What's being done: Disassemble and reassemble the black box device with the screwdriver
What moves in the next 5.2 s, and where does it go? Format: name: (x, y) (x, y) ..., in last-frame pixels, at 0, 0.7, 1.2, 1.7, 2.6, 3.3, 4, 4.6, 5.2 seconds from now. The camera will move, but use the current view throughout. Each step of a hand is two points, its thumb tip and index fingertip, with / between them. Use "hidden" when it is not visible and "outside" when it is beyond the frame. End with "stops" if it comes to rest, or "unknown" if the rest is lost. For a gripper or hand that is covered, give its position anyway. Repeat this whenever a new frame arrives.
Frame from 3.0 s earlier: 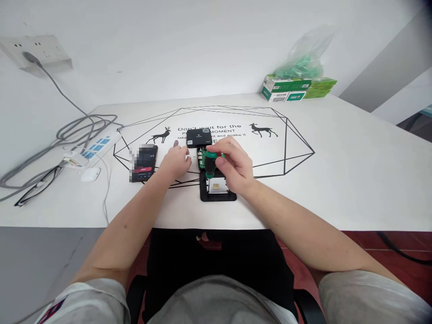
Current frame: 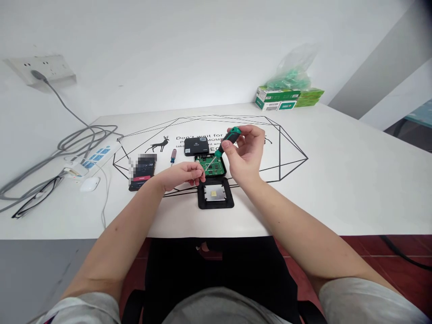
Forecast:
green and black screwdriver: (221, 149) (226, 145) (226, 155) (226, 165) (228, 169) stops
left hand: (206, 174)/(202, 180) (214, 174)/(209, 178) (219, 185)/(218, 189) (221, 190)/(224, 193) (222, 189)/(225, 195) (220, 187)/(223, 189) (219, 201)/(219, 172) (218, 201)/(218, 169) (219, 201)/(216, 170)
right hand: (223, 144)/(239, 129) (228, 139)/(238, 123) (223, 155)/(231, 136) (222, 163)/(225, 150) (226, 164)/(233, 154) (224, 161)/(234, 152) (227, 162)/(229, 152) (230, 157)/(227, 153) (232, 152)/(227, 153)

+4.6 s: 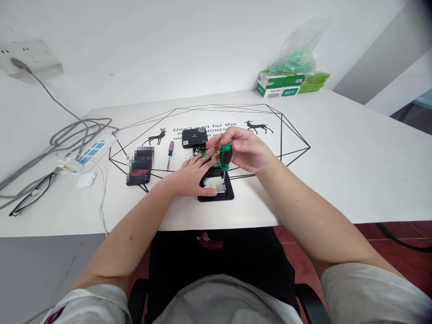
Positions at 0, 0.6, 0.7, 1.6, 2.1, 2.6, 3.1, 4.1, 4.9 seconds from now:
left hand: (217, 193)/(217, 161) (218, 193)/(215, 162) (218, 193)/(215, 161) (219, 193)/(214, 162) (219, 193)/(214, 161) (219, 192)/(213, 163) (219, 193)/(213, 163) (219, 193)/(214, 163) (215, 195)/(214, 178)
right hand: (230, 148)/(226, 144) (232, 142)/(227, 143) (231, 144)/(229, 142) (219, 145)/(221, 141) (220, 155)/(214, 142) (219, 152)/(221, 142) (224, 145)/(222, 142) (222, 151)/(226, 142) (219, 141)/(225, 135)

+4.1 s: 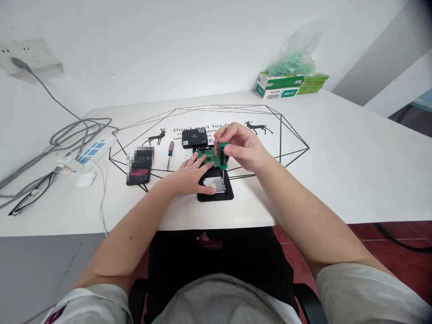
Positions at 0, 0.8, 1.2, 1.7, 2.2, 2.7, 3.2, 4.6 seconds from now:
green and black screwdriver: (223, 160) (223, 155) (246, 155) hidden hidden hidden hidden hidden
black cover with metal plate and label: (215, 185) (215, 185) (216, 185) (179, 139) (178, 139) (205, 152) (207, 163) (207, 165)
black case with green circuit board: (210, 157) (210, 157) (210, 157) (209, 158) (207, 166) (208, 170) (207, 174) (208, 176)
left hand: (219, 193)/(213, 163) (215, 195)/(214, 178) (213, 193)/(212, 184) (170, 131)/(191, 132) (176, 135)/(173, 130) (202, 163)/(194, 140) (200, 180)/(202, 156) (185, 156)/(185, 152)
right hand: (222, 151)/(226, 142) (219, 141)/(225, 135) (234, 136)/(236, 137) (214, 160)/(216, 162) (209, 161)/(210, 165) (210, 170)/(200, 143) (214, 177)/(202, 155) (211, 175)/(204, 153)

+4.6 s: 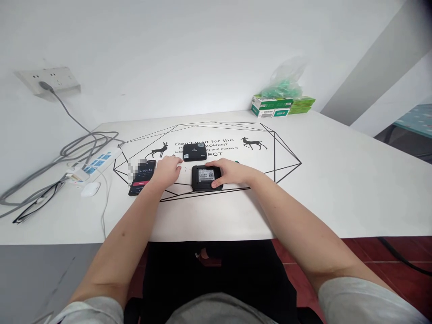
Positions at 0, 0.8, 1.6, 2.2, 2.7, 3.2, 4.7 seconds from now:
green and black screwdriver: hidden (236, 155) (213, 158) (211, 157) (217, 156) (216, 157) (214, 163)
left hand: (185, 168)/(185, 165) (189, 175)/(195, 167) (181, 169)/(185, 162) (184, 171)/(189, 166) (188, 169)/(195, 168) stops
right hand: (210, 187)/(203, 166) (229, 143)/(236, 147) (217, 148)/(221, 152) (215, 147)/(220, 151) (220, 143)/(225, 150) (220, 145)/(224, 150) (214, 151)/(217, 152)

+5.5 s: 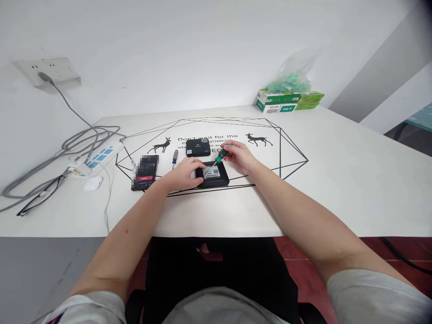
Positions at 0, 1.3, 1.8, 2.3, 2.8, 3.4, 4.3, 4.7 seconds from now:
green and black screwdriver: (219, 158) (218, 159) (218, 160) (219, 159) (214, 154) (210, 154) (234, 149) (234, 150)
left hand: (201, 179)/(207, 171) (201, 175)/(204, 169) (201, 176)/(205, 170) (201, 177)/(205, 169) (173, 159)/(181, 155) (177, 162)/(186, 159) (216, 187)/(216, 164) (216, 189)/(220, 167)
right hand: (219, 147)/(222, 147) (219, 147)/(221, 147) (220, 148)/(222, 148) (221, 148)/(222, 148) (218, 145)/(223, 147) (217, 147)/(220, 147) (237, 137)/(239, 138) (236, 137)/(238, 138)

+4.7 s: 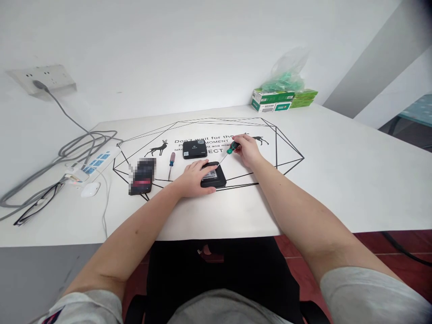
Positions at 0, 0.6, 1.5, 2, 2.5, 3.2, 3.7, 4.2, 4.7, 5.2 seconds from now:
green and black screwdriver: (230, 150) (235, 140) (222, 150) (224, 149) stops
left hand: (214, 190)/(217, 168) (213, 193)/(216, 168) (218, 194)/(217, 166) (219, 195)/(215, 166) (215, 196)/(204, 163) unknown
right hand: (232, 138)/(234, 139) (241, 124)/(249, 127) (214, 147)/(216, 137) (226, 143)/(222, 134) unknown

